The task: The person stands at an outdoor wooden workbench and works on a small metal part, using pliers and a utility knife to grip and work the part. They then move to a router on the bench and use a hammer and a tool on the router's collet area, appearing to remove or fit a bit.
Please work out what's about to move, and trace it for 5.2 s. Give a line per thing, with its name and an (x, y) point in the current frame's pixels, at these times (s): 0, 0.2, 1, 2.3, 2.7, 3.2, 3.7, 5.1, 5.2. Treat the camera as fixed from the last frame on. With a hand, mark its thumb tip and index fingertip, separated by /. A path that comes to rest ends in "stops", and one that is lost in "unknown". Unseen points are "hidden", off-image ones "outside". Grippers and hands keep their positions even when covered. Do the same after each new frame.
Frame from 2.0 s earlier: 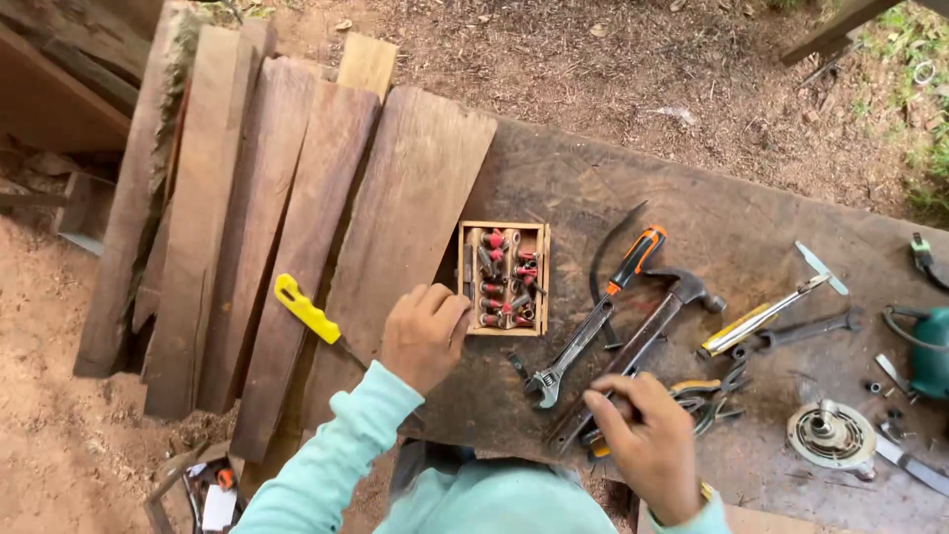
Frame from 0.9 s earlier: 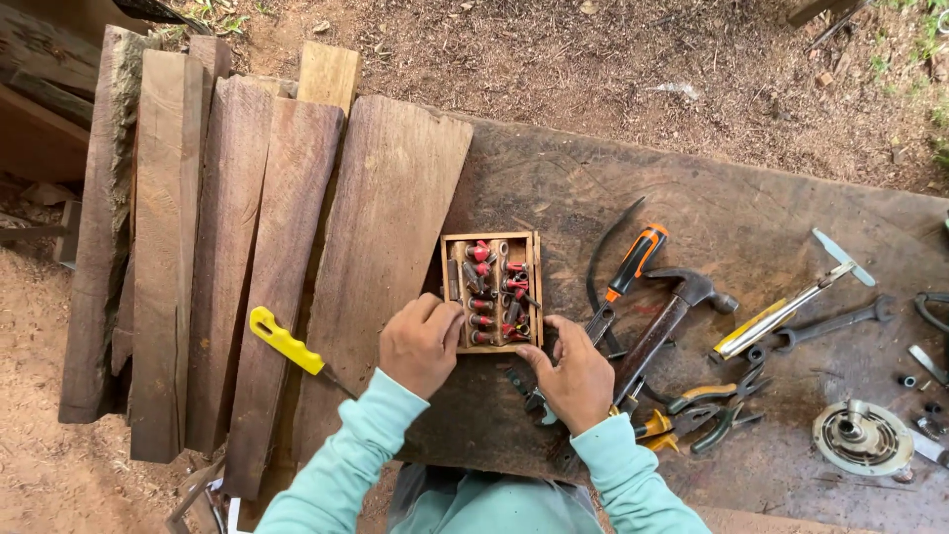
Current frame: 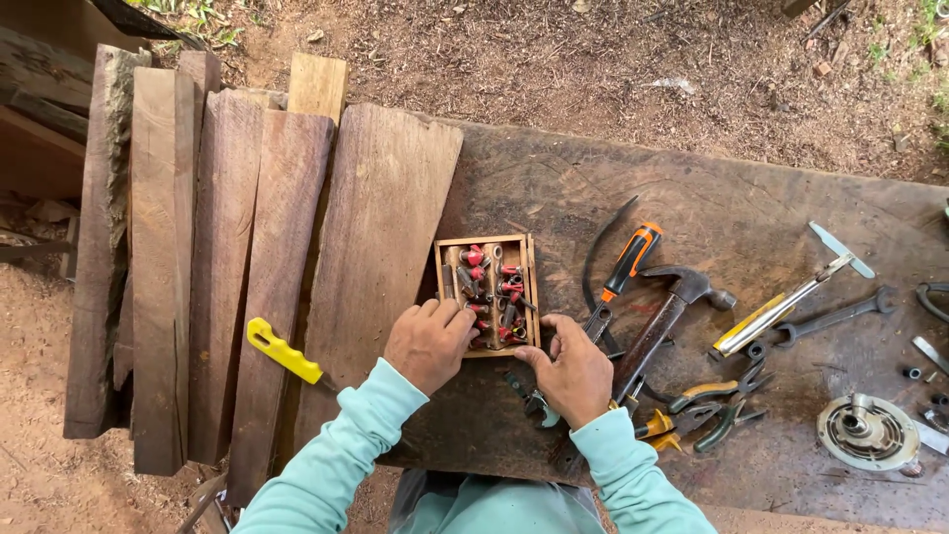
orange-handled combination pliers: (664, 429) (664, 429) (664, 429) (664, 429) (664, 429) (664, 429) (664, 429) (588, 423) (625, 459)
small metal collet sleeve: hidden hidden (559, 352) (646, 439) (669, 471) (679, 478) (708, 471) (685, 470) (680, 467)
red-tipped router bit: hidden hidden (463, 325) (627, 433) (643, 456) (646, 460) (695, 481) hidden hidden
left hand: (471, 335)/(468, 320) (473, 334)/(470, 324) (463, 333)/(466, 322) (603, 430)/(612, 423) (620, 446)/(629, 444) (625, 450)/(633, 451) (671, 480)/(671, 470) (573, 441)/(568, 428) (604, 472)/(599, 449)
right hand: (516, 351)/(546, 323) (515, 352)/(545, 325) (560, 353)/(551, 338) (646, 455)/(647, 428) (656, 486)/(672, 457) (660, 480)/(688, 467) (716, 487)/(701, 457) (672, 461)/(689, 459) (673, 460)/(689, 459)

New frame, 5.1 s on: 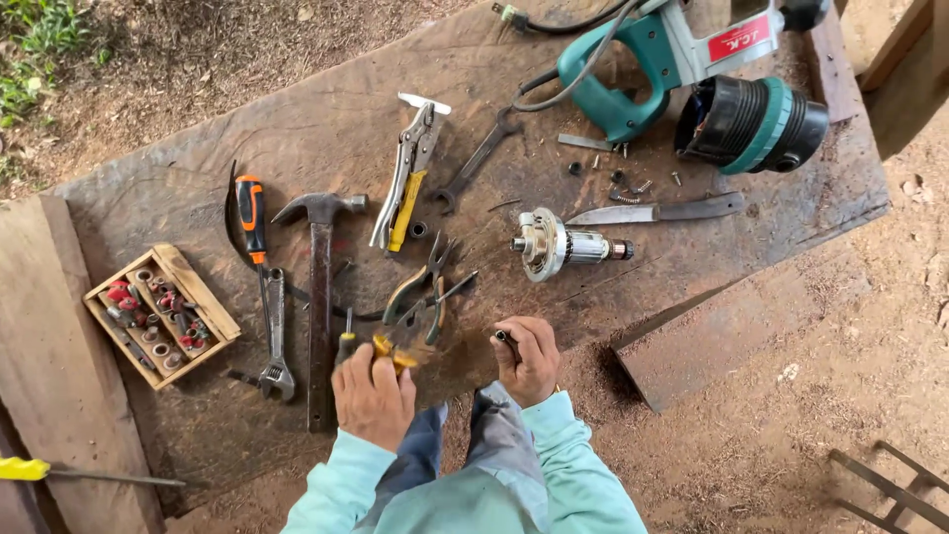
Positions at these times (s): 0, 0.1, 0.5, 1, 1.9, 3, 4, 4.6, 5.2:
orange-handled combination pliers: (393, 349) (416, 361) (467, 362) (472, 360) (430, 345) (399, 339) (399, 339) (409, 340) (433, 361)
small metal collet sleeve: (504, 337) (500, 336) (500, 340) (508, 336) (522, 329) (525, 325) (497, 342) stops
red-tipped router bit: hidden hidden hidden hidden (474, 336) (506, 338) hidden hidden hidden
left hand: (408, 370)/(388, 362) (426, 382)/(401, 366) (476, 383)/(472, 339) (477, 382)/(474, 338) (440, 367)/(431, 327) (504, 347)/(501, 328) (482, 346)/(486, 332) (427, 374)/(403, 350) (443, 380)/(422, 375)
right hand: (490, 336)/(501, 325) (492, 334)/(502, 324) (493, 336)/(502, 325) (493, 340)/(503, 327) (510, 334)/(519, 320) (546, 326)/(522, 322) (494, 341)/(500, 329) stops

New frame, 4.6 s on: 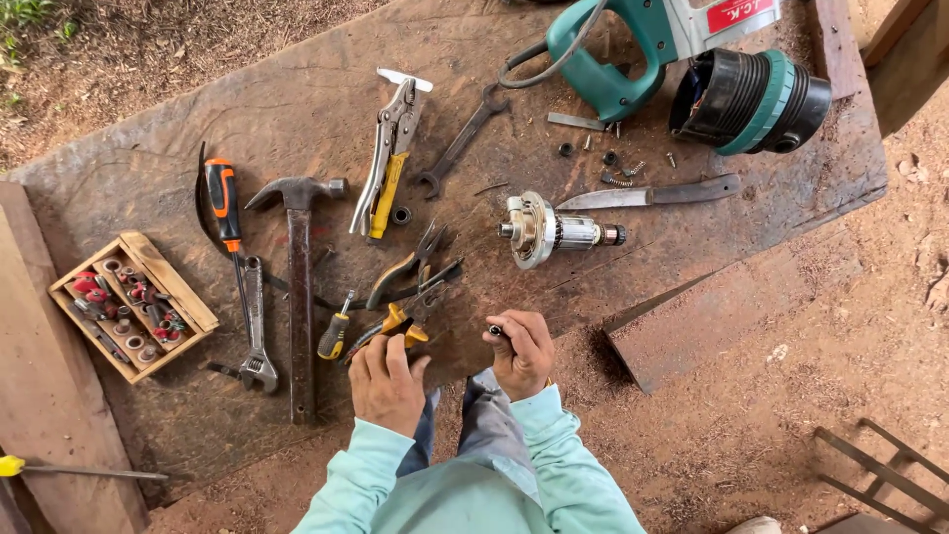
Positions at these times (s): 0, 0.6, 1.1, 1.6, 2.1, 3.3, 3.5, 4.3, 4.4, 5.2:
orange-handled combination pliers: (400, 325) (426, 346) (476, 356) (482, 352) (477, 357) (471, 358) (469, 350) (427, 334) (426, 334) (439, 392)
left hand: (420, 358)/(395, 335) (436, 365)/(414, 360) (482, 379)/(475, 336) (482, 381)/(481, 334) (484, 379)/(481, 332) (480, 378)/(466, 327) (473, 368)/(453, 313) (426, 355)/(411, 340) (425, 355)/(411, 342) (439, 430)/(438, 427)
right hand: (483, 329)/(493, 318) (483, 327)/(493, 317) (489, 330)/(496, 320) (491, 328)/(495, 318) (493, 326)/(494, 319) (489, 329)/(496, 317) (484, 327)/(492, 314) (475, 348)/(484, 318) (475, 349)/(483, 319) (497, 350)/(487, 323)

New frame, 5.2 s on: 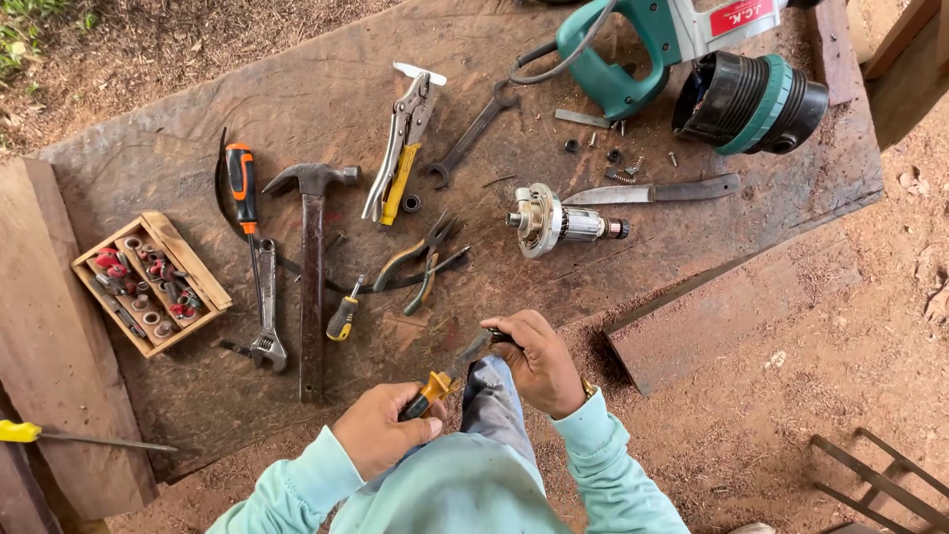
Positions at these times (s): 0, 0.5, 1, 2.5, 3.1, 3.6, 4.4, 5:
orange-handled combination pliers: (437, 387) (445, 393) (448, 401) (355, 333) (347, 340) stops
dark-handled needle-nose pliers: (420, 260) (420, 260) (420, 260) (420, 260) (415, 266) (446, 389) (447, 395) (447, 399)
small metal collet sleeve: (497, 337) (504, 345) (505, 339) (510, 323) (515, 334) (514, 349) (511, 358) (515, 363)
left hand: (435, 427)/(435, 424) (437, 442)/(439, 440) (459, 430)/(461, 438) (403, 335)/(381, 314) (403, 269)/(401, 253) (456, 373)/(441, 360) (460, 388)/(448, 373) (461, 389)/(444, 379)
right hand: (496, 349)/(486, 323) (504, 358)/(494, 331) (503, 346)/(500, 324) (500, 333)/(506, 314) (506, 341)/(500, 331) (505, 358)/(498, 338) (510, 369)/(498, 352) (517, 371)/(500, 355)

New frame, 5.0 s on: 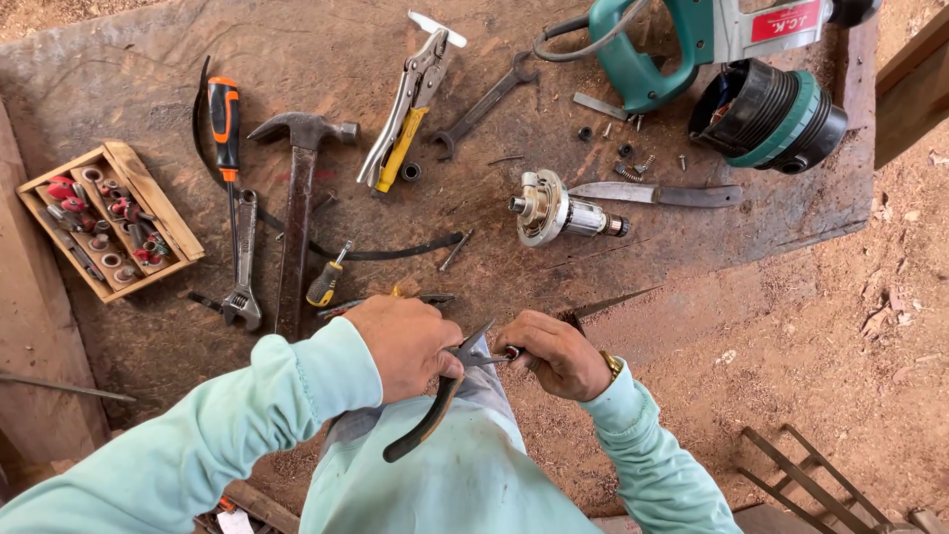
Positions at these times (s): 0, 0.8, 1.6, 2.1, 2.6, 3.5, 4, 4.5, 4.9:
dark-handled needle-nose pliers: (448, 381) (468, 370) (468, 356) (436, 371) (413, 349) (454, 310) (455, 322) (462, 319) (462, 312)
small metal collet sleeve: (512, 353) (519, 329) (513, 318) (521, 324) (529, 313) (516, 329) (513, 329) (504, 319) (498, 311)
left hand: (461, 373)/(440, 359) (475, 364)/(449, 355) (471, 353)/(446, 347) (441, 374)/(445, 377) (415, 374)/(409, 335) (406, 330)/(406, 295) (429, 361)/(418, 323) (422, 345)/(418, 322) (424, 329)/(416, 314)
right hand: (511, 361)/(500, 343) (524, 326)/(513, 316) (524, 318)/(508, 305) (527, 332)/(501, 316) (550, 313)/(511, 307) (532, 330)/(498, 328) (525, 332)/(498, 331) (521, 312)/(493, 328) (514, 301)/(489, 312)

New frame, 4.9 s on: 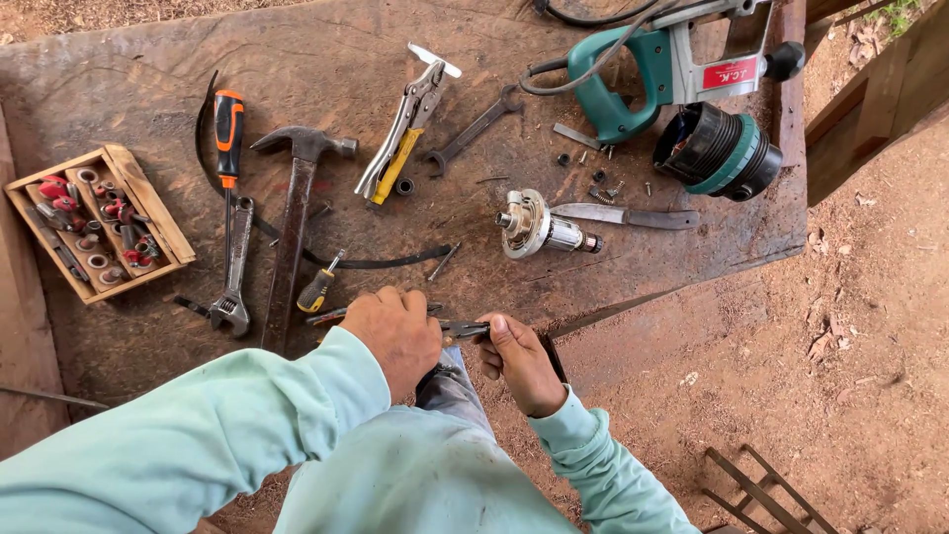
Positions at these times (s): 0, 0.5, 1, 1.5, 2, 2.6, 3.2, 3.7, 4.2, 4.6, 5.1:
dark-handled needle-nose pliers: (451, 331) (427, 334) (439, 329) (431, 341) (431, 337) (415, 328) (425, 331) (437, 339) (433, 324) (432, 321) (409, 319)
small metal collet sleeve: (485, 329) (489, 318) (489, 315) (494, 321) (482, 324) (463, 319) (482, 318) (496, 322) (482, 316) (480, 303) (448, 293)
red-tipped router bit: hidden hidden hidden hidden hidden (481, 325) (502, 322) (522, 328) (508, 317) (499, 309) (488, 299)
left hand: (416, 347)/(408, 333) (415, 362)/(389, 352) (414, 359)/(400, 337) (427, 378)/(402, 367) (407, 366)/(393, 344) (384, 365)/(374, 346) (389, 357)/(384, 361) (412, 360)/(404, 358) (399, 342)/(394, 336) (409, 344)/(403, 339) (401, 345)/(384, 343)
right hand: (500, 319)/(476, 331) (505, 310)/(481, 323) (510, 308)/(476, 315) (496, 332)/(485, 314) (478, 332)/(477, 312) (470, 330)/(470, 294) (515, 336)/(482, 302) (521, 327)/(485, 315) (495, 312)/(472, 309) (506, 300)/(484, 283) (519, 297)/(503, 288)

